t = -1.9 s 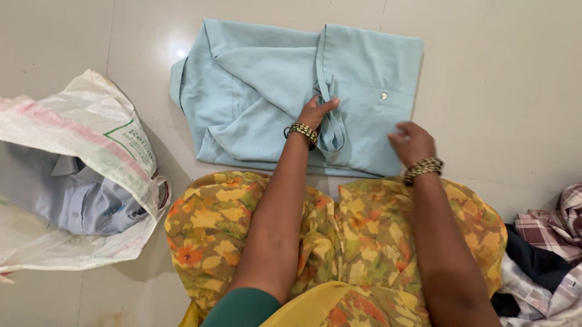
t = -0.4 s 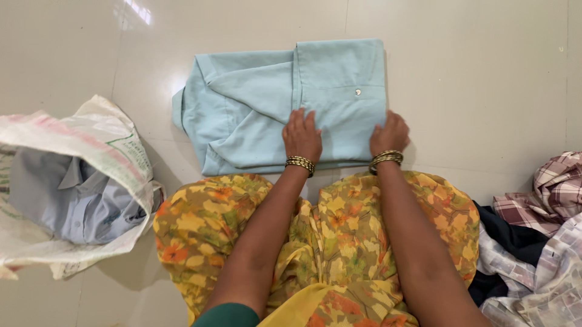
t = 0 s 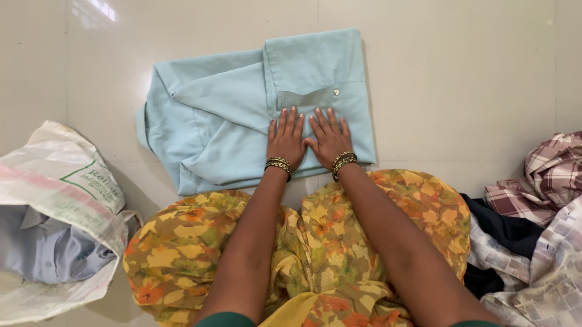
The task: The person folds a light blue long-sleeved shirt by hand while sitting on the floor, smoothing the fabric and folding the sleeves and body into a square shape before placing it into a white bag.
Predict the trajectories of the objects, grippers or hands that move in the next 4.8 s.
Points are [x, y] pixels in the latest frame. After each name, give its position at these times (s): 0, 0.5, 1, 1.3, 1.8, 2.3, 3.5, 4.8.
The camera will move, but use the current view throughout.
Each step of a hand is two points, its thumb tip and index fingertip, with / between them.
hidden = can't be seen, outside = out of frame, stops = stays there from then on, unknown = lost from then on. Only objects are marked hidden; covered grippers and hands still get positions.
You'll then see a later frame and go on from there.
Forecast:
light blue long-sleeved shirt: [260, 113] [260, 113] [260, 113] [260, 113] [260, 113] [260, 113] [276, 112] [329, 107]
left hand: [305, 139]/[300, 114] [297, 126]/[276, 106] [326, 74]/[323, 53] [324, 72]/[305, 43] [299, 93]/[285, 69] [287, 136]/[264, 112] [219, 129]/[231, 140] [282, 156]/[260, 153]
right hand: [307, 139]/[312, 117] [364, 116]/[390, 111] [327, 72]/[325, 56] [331, 57]/[340, 33] [369, 77]/[386, 61] [355, 111]/[378, 95] [242, 159]/[241, 129] [365, 143]/[363, 122]

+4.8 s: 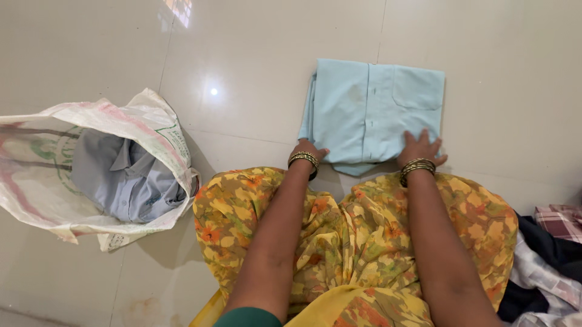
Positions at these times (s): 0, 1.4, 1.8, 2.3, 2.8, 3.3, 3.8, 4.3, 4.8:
light blue long-sleeved shirt: [375, 114] [364, 127] stops
left hand: [327, 149]/[305, 144] [324, 135]/[310, 110] [353, 140]/[346, 118] [337, 119]/[323, 98] [340, 103]/[323, 84] [359, 85]/[354, 64] [347, 81]/[336, 61] [330, 95]/[317, 74] [341, 110]/[332, 89]
right hand: [408, 150]/[408, 130] [416, 138]/[426, 127] [356, 138]/[365, 119] [387, 116]/[407, 105] [377, 105]/[398, 89] [363, 85]/[370, 65] [381, 77]/[401, 60] [412, 98]/[437, 88] [366, 112]/[380, 92]

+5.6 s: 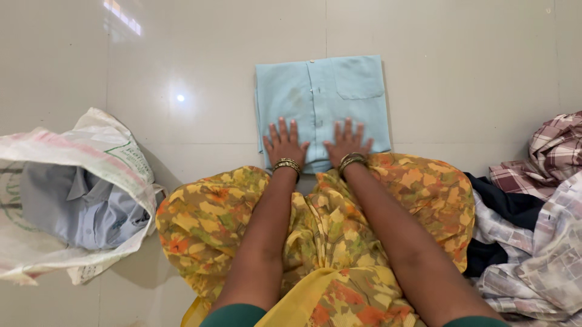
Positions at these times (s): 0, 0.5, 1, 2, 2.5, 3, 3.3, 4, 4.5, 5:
left hand: [307, 140]/[291, 117] [285, 143]/[262, 135] [287, 134]/[281, 138] [297, 138]/[293, 136] [301, 135]/[296, 130] [307, 110]/[303, 103] [309, 104]/[306, 99] [302, 117]/[307, 100] [313, 116]/[314, 116] [319, 117]/[312, 108]
right hand: [327, 142]/[339, 122] [365, 141]/[382, 145] [368, 133]/[375, 125] [345, 135]/[348, 126] [336, 136]/[338, 133] [335, 116]/[334, 111] [340, 113]/[342, 108] [338, 106]/[341, 110] [337, 106]/[340, 109] [330, 118]/[325, 109]

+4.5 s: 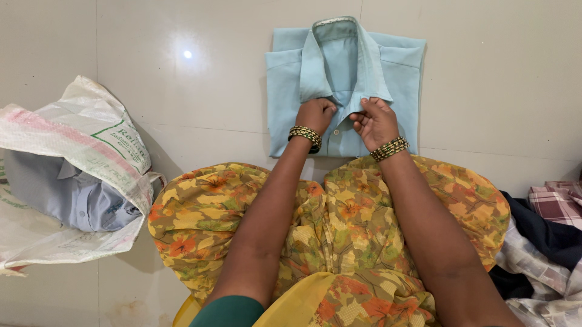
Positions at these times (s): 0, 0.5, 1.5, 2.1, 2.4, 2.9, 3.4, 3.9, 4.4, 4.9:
light blue long-sleeved shirt: [344, 94] [345, 92] [340, 99] [340, 99] [340, 99] [340, 99] [340, 99] [346, 90] [320, 108] [145, 178]
left hand: [333, 107]/[333, 106] [341, 110]/[333, 99] [338, 124]/[330, 105] [335, 126]/[326, 103] [330, 131]/[313, 114] [300, 117]/[276, 97] [307, 96]/[295, 69] [291, 98]/[275, 82] [296, 139]/[311, 117] [175, 153]/[198, 156]
right hand: [363, 99]/[367, 104] [353, 113]/[348, 101] [385, 92]/[397, 76] [383, 82]/[405, 64] [375, 114]/[397, 96] [384, 115]/[414, 107] [348, 88]/[359, 65] [390, 94]/[418, 89] [349, 116]/[362, 104] [213, 232]/[189, 216]

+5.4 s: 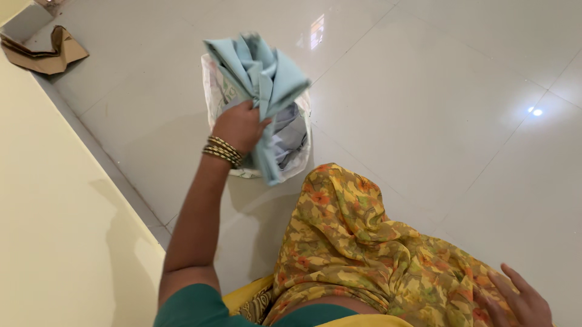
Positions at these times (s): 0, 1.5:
light blue long-sleeved shirt: [259, 95] [269, 117]

